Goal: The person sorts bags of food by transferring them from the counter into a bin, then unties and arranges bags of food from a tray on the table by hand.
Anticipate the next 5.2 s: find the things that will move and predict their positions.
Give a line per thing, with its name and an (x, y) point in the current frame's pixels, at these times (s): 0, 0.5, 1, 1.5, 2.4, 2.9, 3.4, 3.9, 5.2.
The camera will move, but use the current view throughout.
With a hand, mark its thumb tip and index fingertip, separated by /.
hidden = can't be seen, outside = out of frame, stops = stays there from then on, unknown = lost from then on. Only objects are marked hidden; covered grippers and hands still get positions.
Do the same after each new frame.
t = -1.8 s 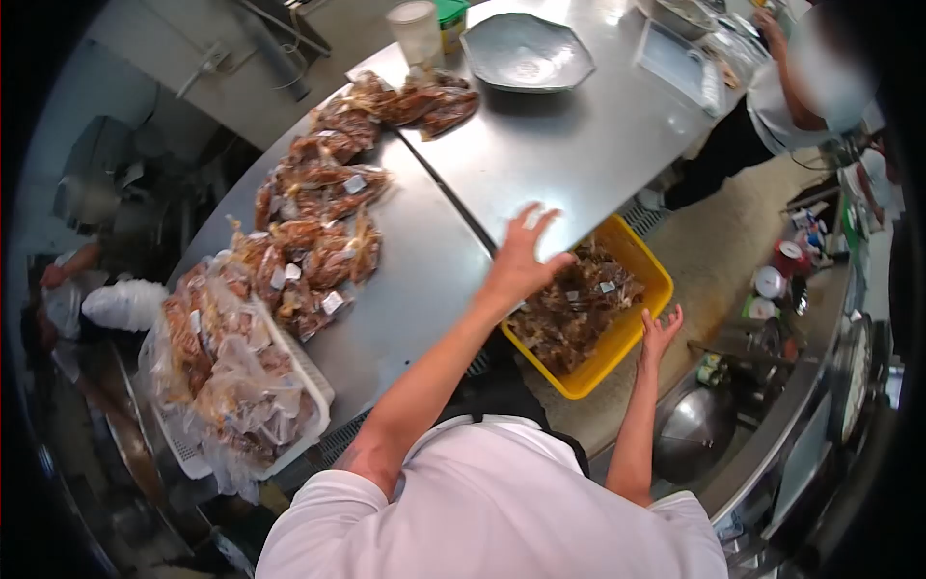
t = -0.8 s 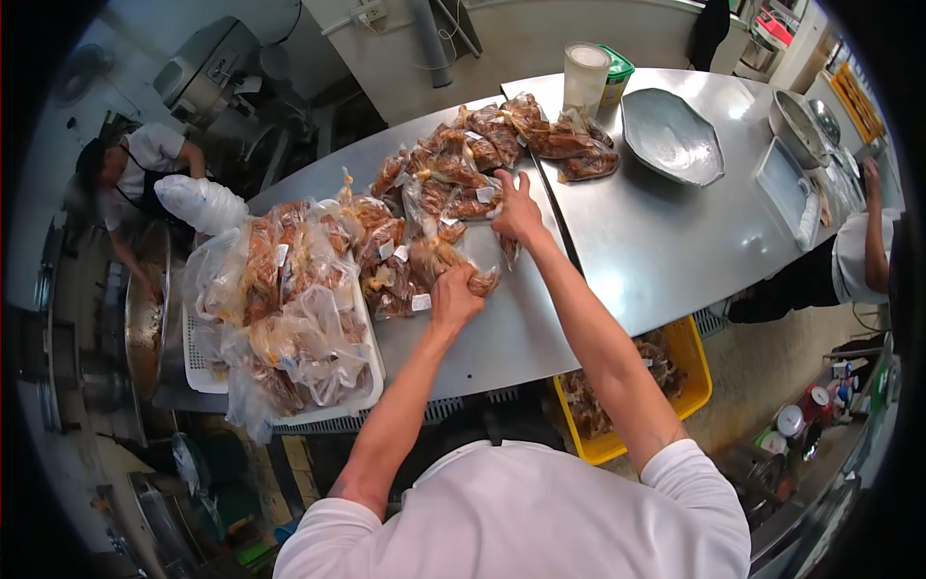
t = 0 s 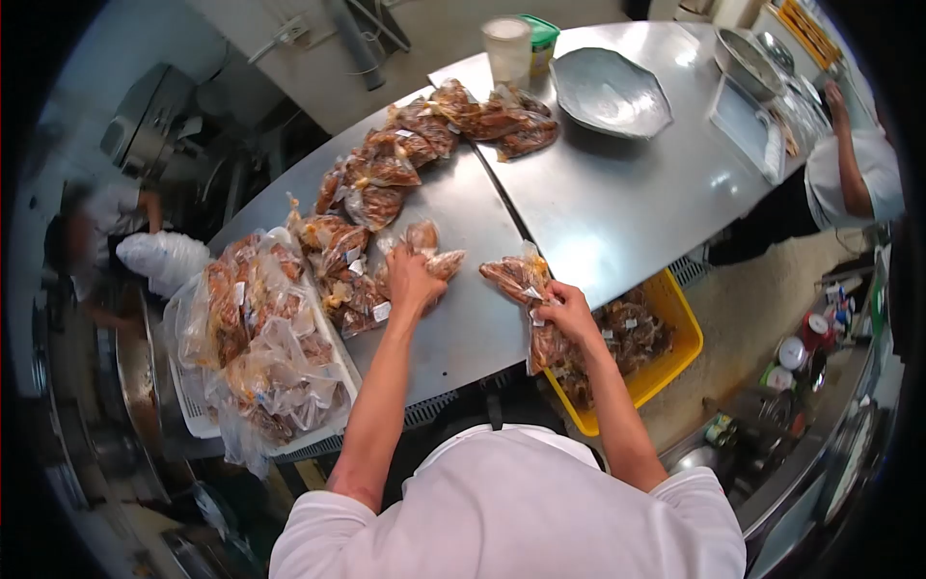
bunch of labelled meat bags: (528, 297) (634, 385) hidden hidden hidden hidden hidden hidden hidden
bunch of labelled meat bags: (422, 258) (564, 337) hidden hidden hidden hidden hidden hidden hidden
bunch of knotted meat bags: (521, 130) (521, 130) (521, 130) (553, 188) (544, 220) (544, 248) hidden hidden hidden
bunch of labelled meat bags: hidden hidden (517, 99) (517, 99) (530, 113) (495, 197) (669, 350) hidden hidden
bunch of knotted meat bags: (422, 138) (422, 138) (422, 138) (422, 138) (422, 138) (422, 138) (422, 138) (433, 144) (505, 252)
bunch of labelled meat bags: (383, 168) (383, 168) (383, 168) (383, 168) (383, 168) (383, 168) (383, 168) (383, 168) (432, 176)
left hand: (439, 280)/(425, 265) (555, 343)/(567, 325) (567, 219)/(554, 180) (558, 184)/(556, 152) (531, 122)/(525, 104) (495, 199)/(486, 189) (651, 361)/(660, 327) (443, 145)/(441, 105) (422, 179)/(421, 165)
right hand: (539, 313)/(554, 305) (641, 399)/(658, 398) (657, 361)/(675, 343) (538, 214)/(569, 172) (558, 222)/(567, 203) (570, 247)/(576, 230) (671, 383)/(689, 368) (630, 360)/(651, 339) (523, 281)/(518, 261)

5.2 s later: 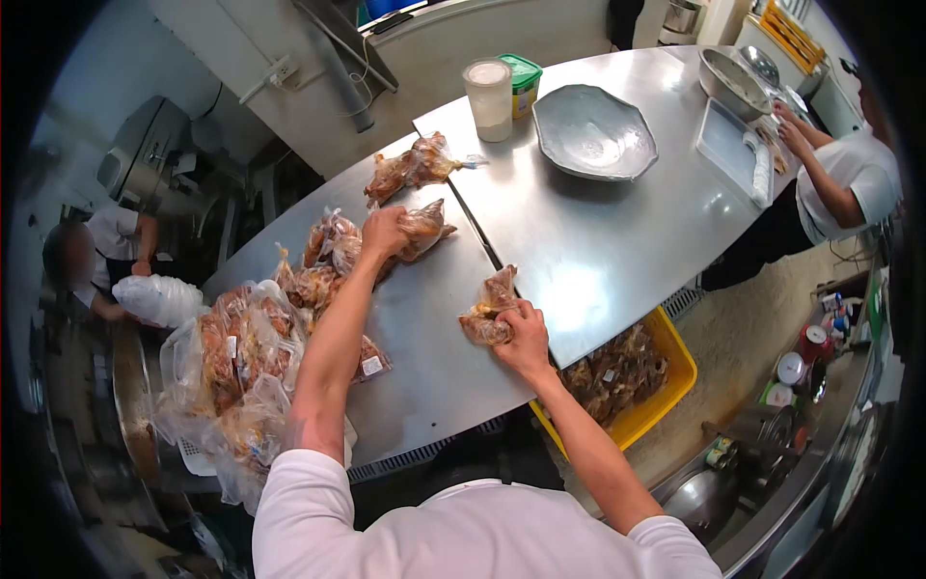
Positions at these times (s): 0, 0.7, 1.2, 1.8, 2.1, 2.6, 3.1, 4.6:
bunch of knotted meat bags: (489, 307) (668, 419) hidden hidden hidden hidden hidden hidden
bunch of labelled meat bags: (417, 229) (596, 362) hidden hidden hidden hidden hidden hidden
pair of knotted meat bags: (412, 166) (412, 166) (411, 167) (473, 280) (436, 299) (469, 321) (647, 396) hidden
pair of knotted meat bags: (336, 242) (336, 242) (336, 242) (336, 242) (351, 255) (358, 235) (422, 258) hidden
left hand: (406, 233)/(405, 219) (591, 376)/(601, 341) (439, 170)/(411, 137) (443, 254)/(430, 226) (379, 260)/(370, 237) (335, 239)/(337, 239) (395, 239)/(405, 235) (401, 383)/(397, 382)
right hand: (507, 336)/(502, 317) (664, 434)/(669, 414) (629, 448)/(645, 430) (450, 299)/(474, 265) (441, 319)/(448, 296) (484, 328)/(483, 312) (647, 413)/(654, 386) (376, 347)/(353, 321)

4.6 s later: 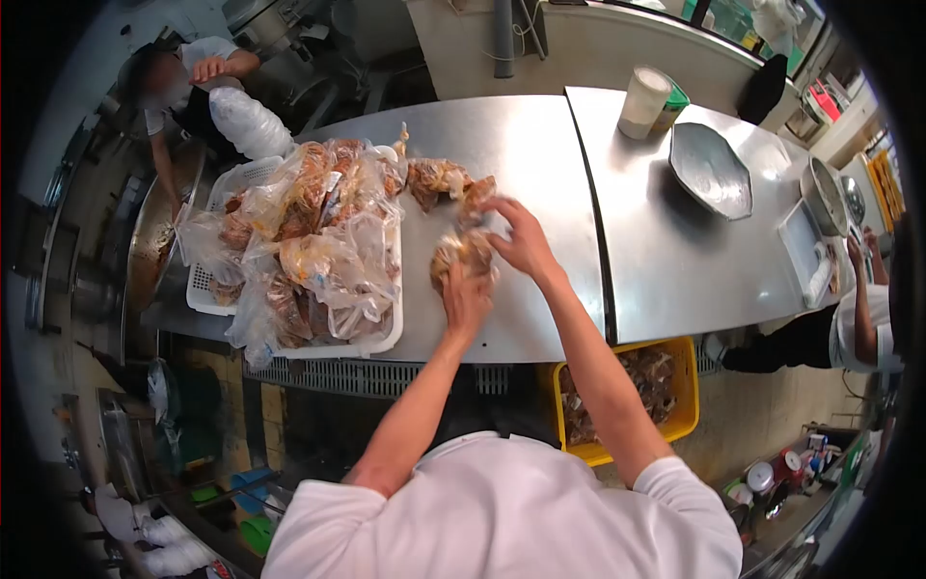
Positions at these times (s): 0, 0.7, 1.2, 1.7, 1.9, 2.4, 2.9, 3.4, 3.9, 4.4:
bunch of labelled meat bags: (463, 261) (468, 307) (482, 311) (491, 317) (499, 317) (534, 312) hidden hidden hidden hidden
pair of labelled meat bags: (469, 197) (481, 206) (513, 231) (508, 231) (529, 238) (638, 377) hidden hidden hidden hidden
small knotted meat bag: (428, 181) (428, 181) (428, 181) (428, 181) (428, 181) (428, 181) (428, 181) (428, 181) (413, 169) (439, 184)
clear bag of brown meat: hidden hidden hidden hidden hidden hidden hidden (293, 180) (293, 180) (259, 200)
left hand: (480, 289)/(479, 286) (455, 325)/(440, 288) (454, 316)/(443, 321) (477, 333)/(479, 286) (496, 342)/(496, 290) (528, 302)/(516, 302) (611, 401)/(635, 385) (380, 295)/(377, 278) (294, 408)/(291, 406) (252, 212)/(237, 200)
right hand: (492, 238)/(484, 204) (510, 240)/(489, 212) (543, 273)/(532, 245) (527, 260)/(513, 243) (533, 264)/(533, 243) (621, 394)/(636, 385) (631, 416)/(651, 407) (471, 250)/(465, 238) (398, 177)/(397, 161) (424, 182)/(414, 150)

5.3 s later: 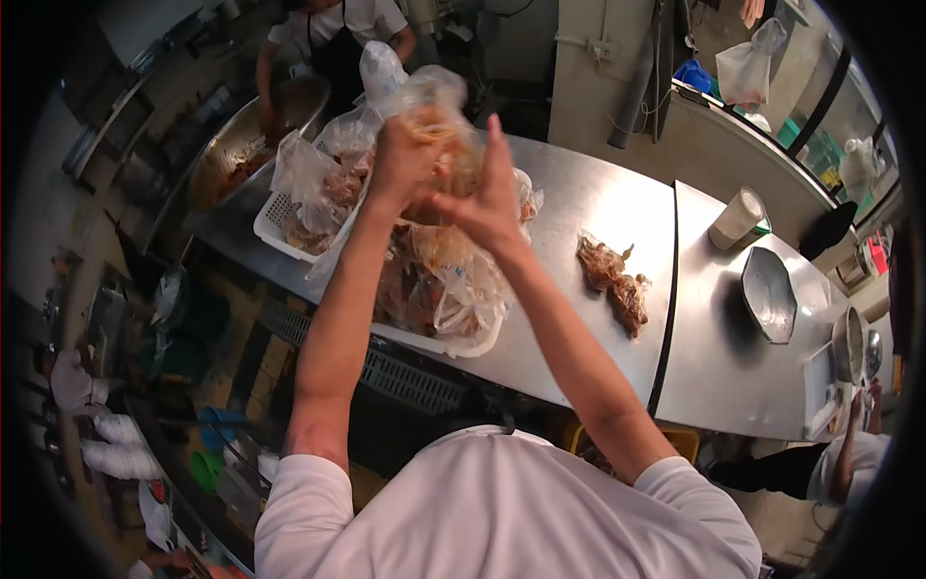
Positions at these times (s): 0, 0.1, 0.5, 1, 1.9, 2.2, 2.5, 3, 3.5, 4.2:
clear bag of brown meat: (438, 152) (465, 166) (475, 225) (464, 241) (603, 330) (608, 356) (590, 355) stops
clear bag of brown meat: (446, 258) (446, 258) (446, 258) (446, 258) (446, 258) (446, 258) (446, 258) (419, 241) (446, 212) (470, 248)
left hand: (461, 137)/(458, 131) (478, 143)/(477, 137) (456, 201)/(468, 168) (518, 263)/(545, 276) (589, 298)/(585, 285) (621, 316)/(614, 313) (501, 296)/(515, 253) (388, 181)/(377, 176) (476, 181)/(472, 179) (416, 276)/(417, 260)
right hand: (462, 150)/(476, 125) (464, 180)/(467, 159) (453, 186)/(447, 174) (487, 216)/(480, 218) (601, 305)/(597, 301) (614, 327)/(621, 316) (616, 303)/(632, 273) (412, 192)/(423, 170) (430, 238)/(456, 177) (462, 249)/(460, 226)

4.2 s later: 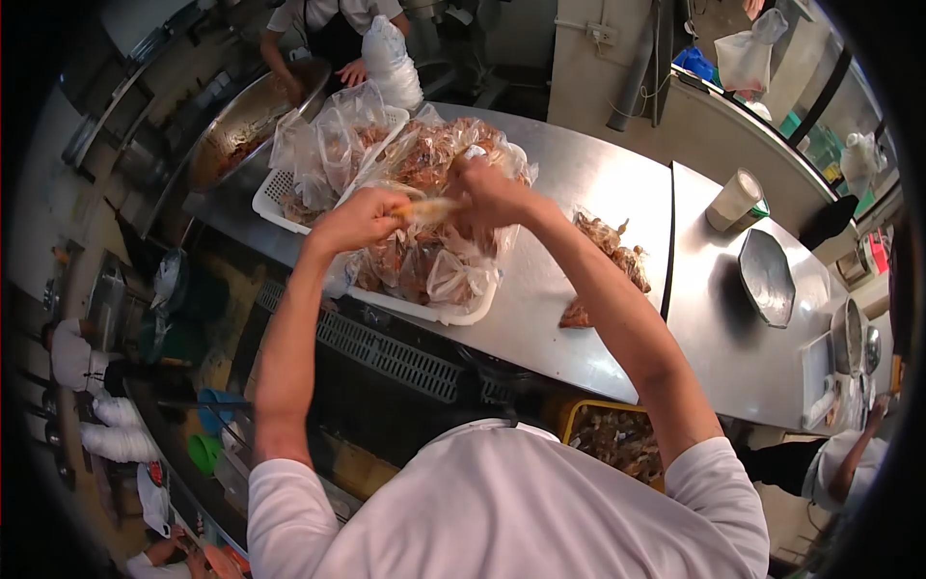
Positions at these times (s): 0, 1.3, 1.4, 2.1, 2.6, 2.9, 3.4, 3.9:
clear bag of brown meat: (463, 214) (594, 281) (590, 297) (589, 257) stops
clear bag of brown meat: (460, 275) (460, 275) (460, 275) (458, 244) (458, 255) (487, 204) (440, 230) (515, 257)
left hand: (407, 238)/(409, 223) (585, 259)/(582, 254) (587, 270)/(576, 269) (430, 225)/(412, 194) (463, 237)/(443, 230) (491, 196)/(477, 179) (454, 199)/(456, 181) (496, 247)/(481, 235)
right hand: (453, 212)/(452, 190) (580, 260)/(584, 249) (602, 261)/(603, 250) (439, 166)/(432, 159) (444, 174)/(436, 168) (432, 233)/(454, 192) (439, 241)/(440, 232) (512, 224)/(511, 216)

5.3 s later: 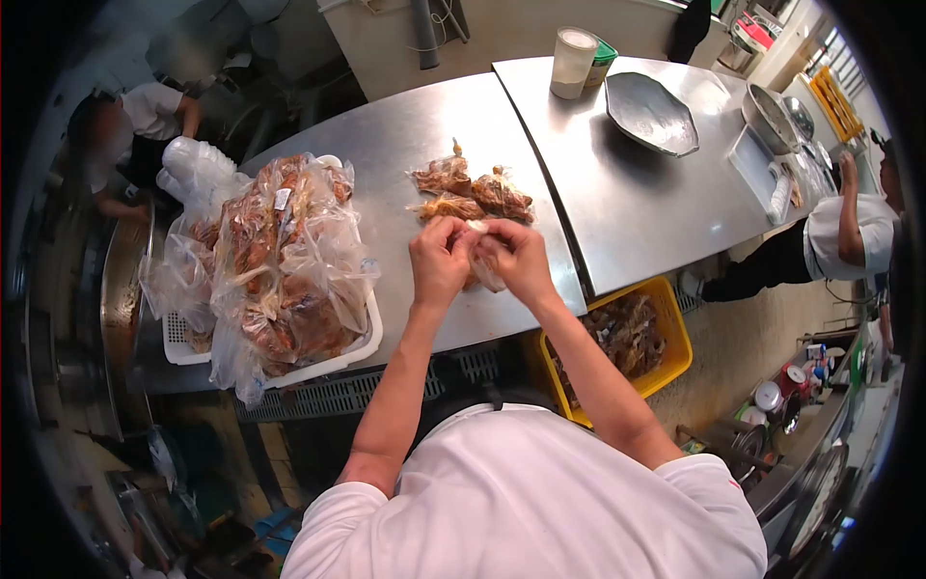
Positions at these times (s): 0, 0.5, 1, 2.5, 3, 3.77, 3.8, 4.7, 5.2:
clear bag of brown meat: hidden (479, 247) (507, 237) hidden hidden hidden hidden hidden hidden
clear bag of brown meat: (450, 208) (468, 213) (476, 198) hidden hidden hidden hidden hidden hidden
clear bag of brown meat: (486, 261) (482, 277) (534, 254) hidden hidden hidden hidden hidden hidden
clear bag of brown meat: (330, 268) (330, 268) (330, 268) (330, 268) (320, 280) (283, 269) (285, 268) (260, 308) (234, 316)
left hand: (475, 234)/(469, 231) (458, 213)/(458, 194) (471, 206)/(454, 198) (508, 336)/(515, 308) (260, 294)/(255, 293) (231, 283)/(215, 275) (232, 276)/(218, 268) (152, 347)/(166, 331) (220, 381)/(243, 361)
right hand: (480, 238)/(478, 235) (484, 271)/(475, 251) (536, 227)/(522, 190) (559, 281)/(560, 256) (303, 300)/(275, 249) (244, 337)/(232, 286) (249, 340)/(238, 299) (269, 348)/(261, 331) (220, 338)/(209, 331)

